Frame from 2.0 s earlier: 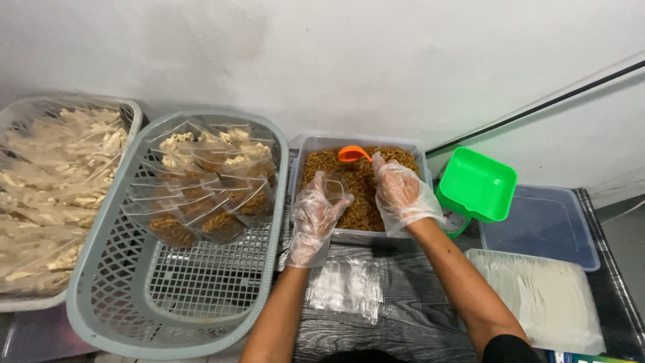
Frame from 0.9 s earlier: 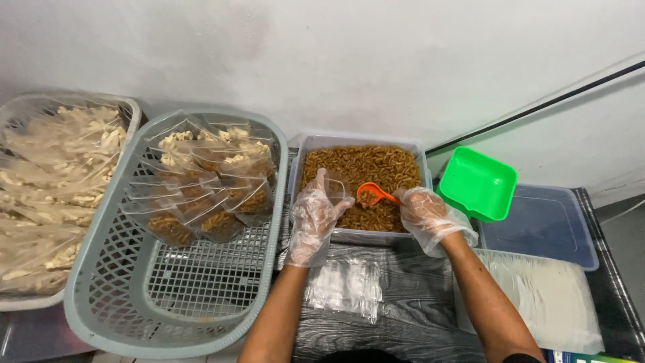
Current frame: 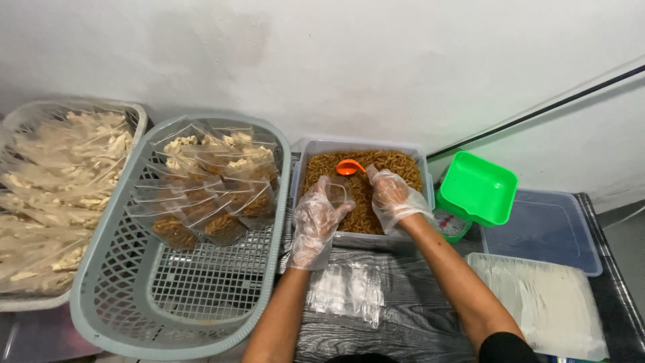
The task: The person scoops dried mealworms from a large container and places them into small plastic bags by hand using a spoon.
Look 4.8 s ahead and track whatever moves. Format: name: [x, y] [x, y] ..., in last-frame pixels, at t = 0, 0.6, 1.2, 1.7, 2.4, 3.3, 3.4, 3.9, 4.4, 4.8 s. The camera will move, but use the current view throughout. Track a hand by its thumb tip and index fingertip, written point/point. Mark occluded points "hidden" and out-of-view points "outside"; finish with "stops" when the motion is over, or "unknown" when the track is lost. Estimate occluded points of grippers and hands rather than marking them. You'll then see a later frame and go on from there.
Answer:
orange plastic scoop: [358, 166] [359, 187] [359, 208] [400, 193] [359, 205] [359, 202] [363, 209] [383, 197] [351, 189] [346, 174]
left hand: [357, 206]/[327, 177] [351, 199]/[319, 176] [351, 197]/[321, 175] [353, 199]/[325, 176] [355, 203]/[326, 176] [346, 198]/[326, 177] stops
right hand: [363, 190]/[366, 184] [344, 206]/[350, 204] [372, 209]/[381, 212] [419, 194]/[429, 191] [365, 208]/[366, 196] [359, 197]/[355, 194] [367, 202]/[362, 199] [399, 185]/[396, 186] [360, 200]/[355, 196] [352, 175]/[346, 170]

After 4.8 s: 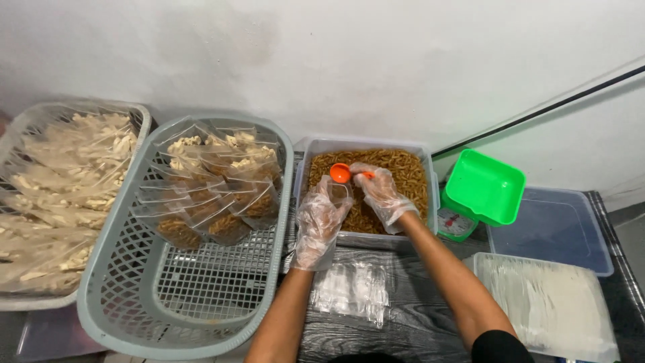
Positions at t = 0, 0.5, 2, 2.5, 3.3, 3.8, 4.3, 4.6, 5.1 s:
orange plastic scoop: [350, 172] [363, 198] [363, 170] [352, 195] [388, 185] [357, 182] [358, 177] [356, 193] [377, 211]
right hand: [356, 173]/[350, 167] [360, 198]/[354, 197] [367, 171]/[363, 165] [353, 195]/[346, 190] [403, 175]/[399, 173] [369, 193]/[358, 187] [360, 181]/[357, 175] [361, 196]/[357, 190] [389, 202]/[383, 202]

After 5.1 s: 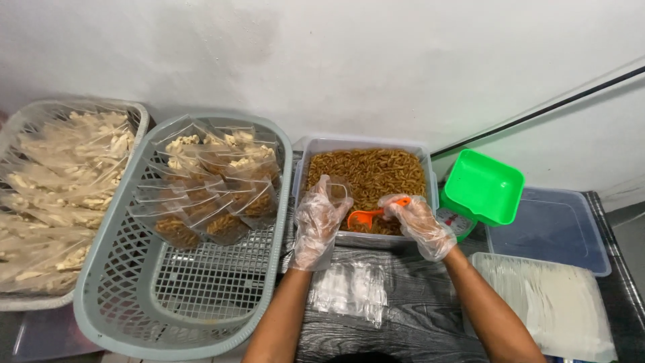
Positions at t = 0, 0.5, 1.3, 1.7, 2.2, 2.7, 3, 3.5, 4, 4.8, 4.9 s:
orange plastic scoop: [375, 213] [386, 182] [357, 177] [349, 195] [369, 206] [384, 171] [361, 181] [359, 188] [373, 209] [377, 183] [363, 185]
right hand: [387, 204]/[382, 203] [401, 175]/[400, 175] [364, 173]/[359, 170] [347, 196]/[344, 195] [384, 199]/[376, 198] [401, 172]/[396, 169] [373, 196]/[366, 189] [360, 188]/[356, 183] [382, 205]/[376, 203] [388, 175]/[385, 173] [375, 184]/[369, 180]

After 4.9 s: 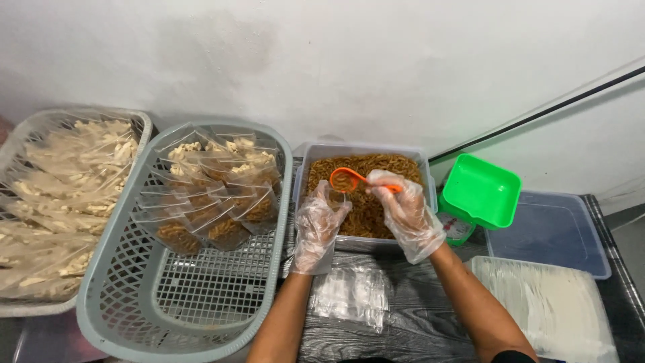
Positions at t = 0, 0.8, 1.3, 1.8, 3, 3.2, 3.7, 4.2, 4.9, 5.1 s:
orange plastic scoop: [359, 178] [372, 209] [355, 211] [337, 212] stops
small clear plastic zip bag: [336, 202] [332, 200] [333, 205] [352, 189] [365, 222] [369, 221] [365, 231] [359, 238] [377, 221] [380, 215]
left hand: [349, 204]/[325, 182] [348, 202]/[323, 182] [345, 205]/[324, 182] [361, 226]/[338, 186] [333, 235]/[334, 239] [328, 233]/[329, 227] [323, 256]/[328, 228] [339, 246]/[337, 237] [336, 228]/[331, 229] [335, 230]/[338, 229]
right hand: [374, 186]/[368, 183] [395, 206]/[399, 198] [335, 211]/[339, 198] [364, 183]/[362, 182] [390, 206]/[397, 218] [395, 206]/[402, 217] [381, 219]/[387, 232] [388, 223]/[394, 235] [402, 213]/[405, 227] [403, 206]/[407, 219]

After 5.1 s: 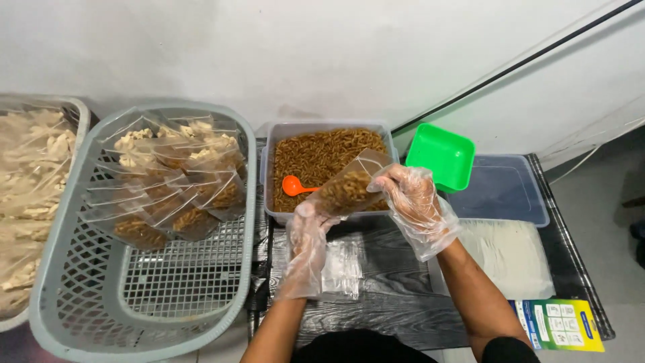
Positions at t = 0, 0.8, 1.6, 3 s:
small clear plastic zip bag: [351, 187] [357, 213] [356, 213] [361, 183]
left hand: [307, 206]/[311, 205] [385, 227]/[374, 187] [362, 201]/[363, 190] [383, 199]/[371, 170]
right hand: [372, 176]/[377, 187] [356, 189]/[358, 185] [357, 194]/[357, 170] [373, 172]/[369, 177]

